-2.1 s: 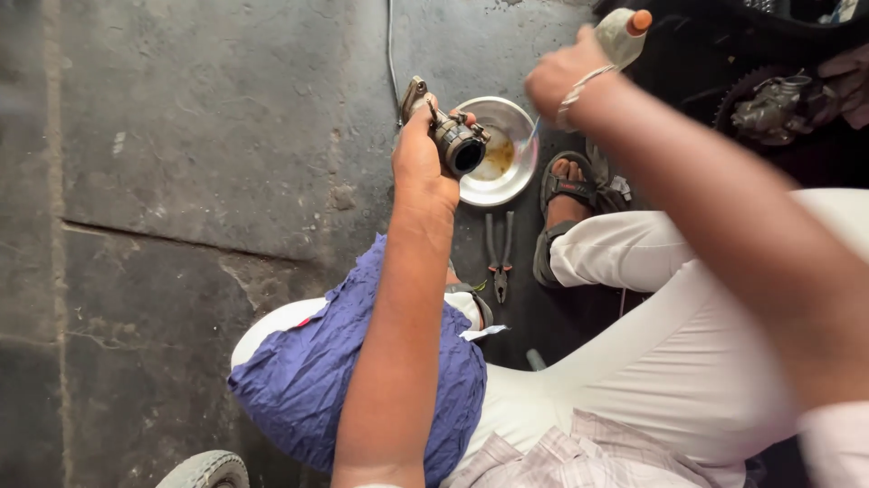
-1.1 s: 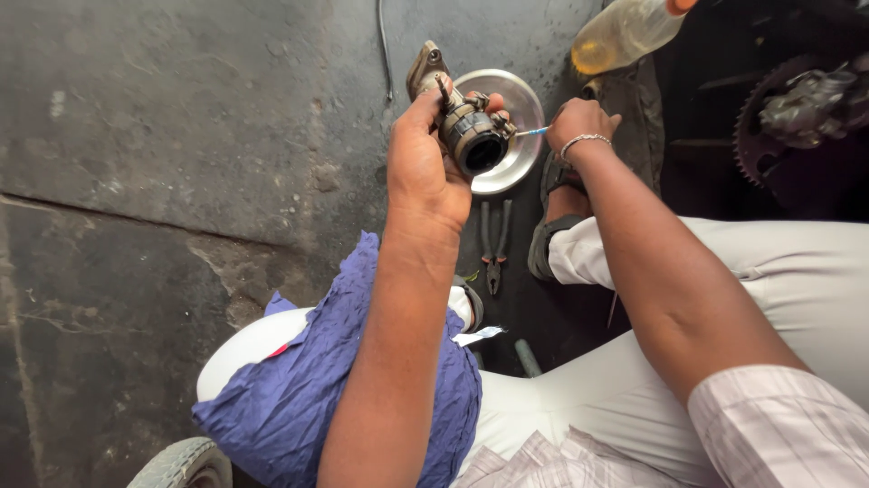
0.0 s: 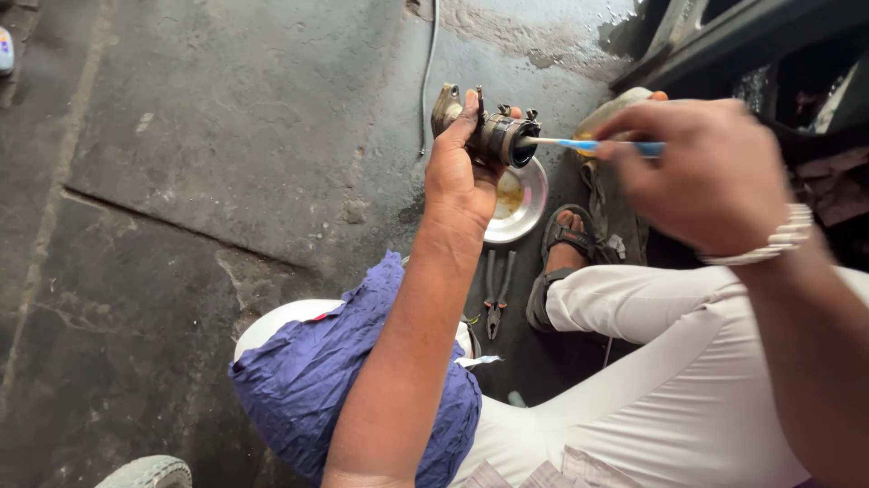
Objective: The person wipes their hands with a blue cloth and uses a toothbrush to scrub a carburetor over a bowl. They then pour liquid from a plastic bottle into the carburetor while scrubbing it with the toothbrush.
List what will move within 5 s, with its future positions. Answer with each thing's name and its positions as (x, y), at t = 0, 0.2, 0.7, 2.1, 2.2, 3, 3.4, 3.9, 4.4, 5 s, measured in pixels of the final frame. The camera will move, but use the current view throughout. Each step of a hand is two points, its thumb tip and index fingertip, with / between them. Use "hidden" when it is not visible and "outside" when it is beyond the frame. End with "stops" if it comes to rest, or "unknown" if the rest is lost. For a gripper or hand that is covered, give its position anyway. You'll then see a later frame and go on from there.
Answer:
metal carburetor intake part with black rubber sleeve: (490, 131) (487, 137) (499, 139) (487, 138) (472, 133) (468, 118) (477, 140) (471, 154) (464, 190) (488, 197)
blue and white toothbrush: (587, 145) (539, 160) (563, 158) (546, 149) (548, 143) (555, 129) (549, 149) (541, 153) (559, 164) (542, 188)
left hand: (470, 96)/(482, 97) (467, 104)/(475, 105) (476, 107)/(491, 112) (451, 112)/(475, 113) (445, 113)/(465, 113) (438, 99)/(465, 90) (455, 125)/(470, 119) (449, 136)/(464, 138) (453, 167)/(461, 175) (479, 178)/(489, 187)
right hand: (594, 148)/(594, 136) (559, 152)/(566, 150) (569, 174)/(570, 155) (585, 167)/(563, 156) (590, 161)/(569, 154) (597, 132)/(609, 118) (578, 169)/(567, 154) (580, 159)/(572, 154) (588, 163)/(590, 151) (559, 141)/(554, 114)

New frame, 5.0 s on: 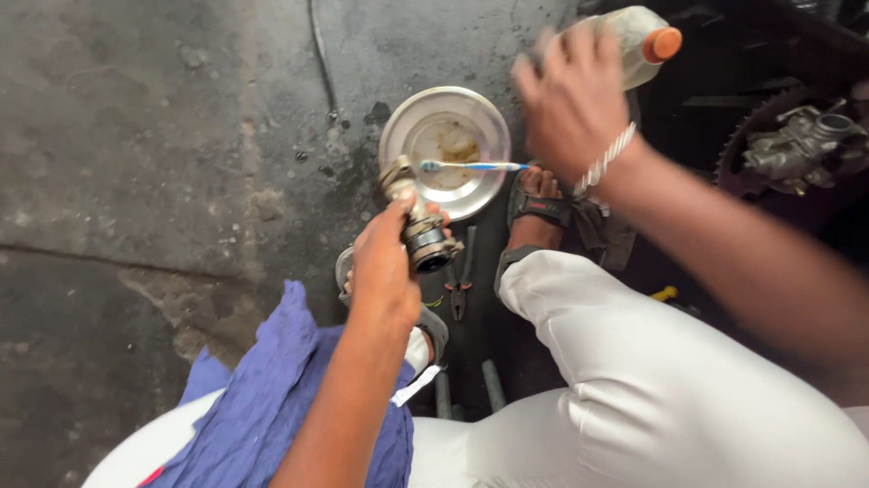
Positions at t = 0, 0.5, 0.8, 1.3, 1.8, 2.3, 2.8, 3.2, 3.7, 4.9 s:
metal carburetor intake part with black rubber sleeve: (421, 224) (439, 221) (477, 194) (476, 176) (463, 167) (453, 182) (454, 164) (453, 155) (455, 137) (461, 183)
clear plastic bottle with orange cap: (622, 50) (619, 51) (842, 137) outside (836, 474) outside outside outside outside outside
left hand: (405, 199)/(424, 203) (412, 191)/(443, 193) (434, 171)/(472, 167) (431, 155)/(463, 149) (427, 155)/(463, 146) (434, 164)/(463, 150) (430, 157)/(461, 148) (429, 146)/(454, 142) (423, 141)/(461, 126) (435, 171)/(483, 166)
right hand: (538, 105)/(531, 61) (629, 61)/(680, 60) (817, 127)/(829, 84) outside (555, 388)/(577, 363) outside outside outside outside outside

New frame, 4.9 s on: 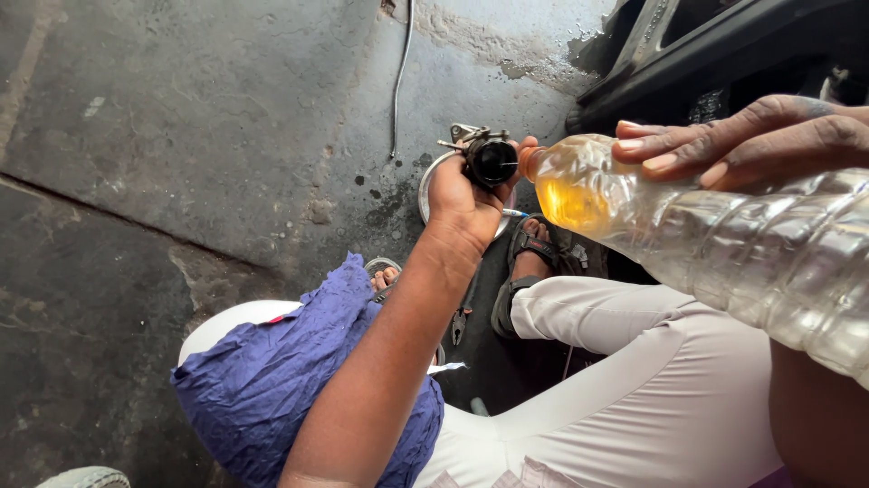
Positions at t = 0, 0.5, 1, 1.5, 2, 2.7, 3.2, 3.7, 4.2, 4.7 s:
clear plastic bottle with orange cap: (720, 237) (722, 238) (728, 244) (728, 248) (718, 247) (731, 245) (745, 257) (759, 266) (754, 263) (748, 262)
left hand: (471, 149)/(504, 142) (472, 152)/(497, 145) (466, 151)/(489, 142) (464, 153)/(491, 143) (459, 156)/(482, 143) (467, 151)/(491, 143) (468, 152)/(493, 143) (471, 152)/(499, 145) (469, 141)/(495, 143) (465, 140)/(488, 144)
right hand: (772, 264)/(724, 178) (755, 299)/(715, 186) (781, 262)/(724, 190) (764, 289)/(706, 196) (762, 246)/(723, 194) (775, 287)/(737, 186) (790, 235)/(721, 178) (793, 278)/(723, 187) (763, 230)/(704, 184) (769, 243)/(704, 184)

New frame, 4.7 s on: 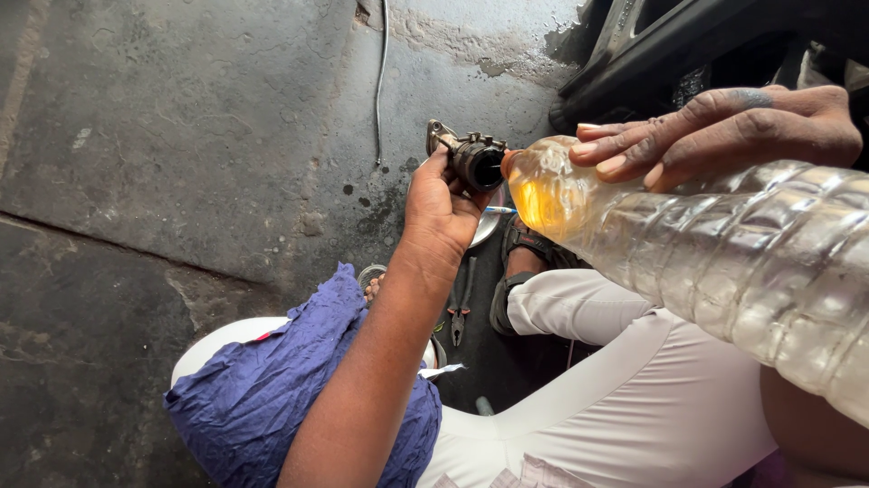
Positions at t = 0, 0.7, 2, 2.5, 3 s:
metal carburetor intake part with black rubber sleeve: (470, 157) (466, 152) (491, 176) (497, 181) (501, 176)
clear plastic bottle with orange cap: (699, 247) (701, 246) hidden hidden (711, 148)
left hand: (440, 144)/(464, 147) (440, 154)/(467, 148) (485, 194)/(486, 157) (477, 199)/(505, 161) (485, 183)/(512, 155)
right hand: (717, 226)/(651, 173) (735, 192)/(665, 184) unknown

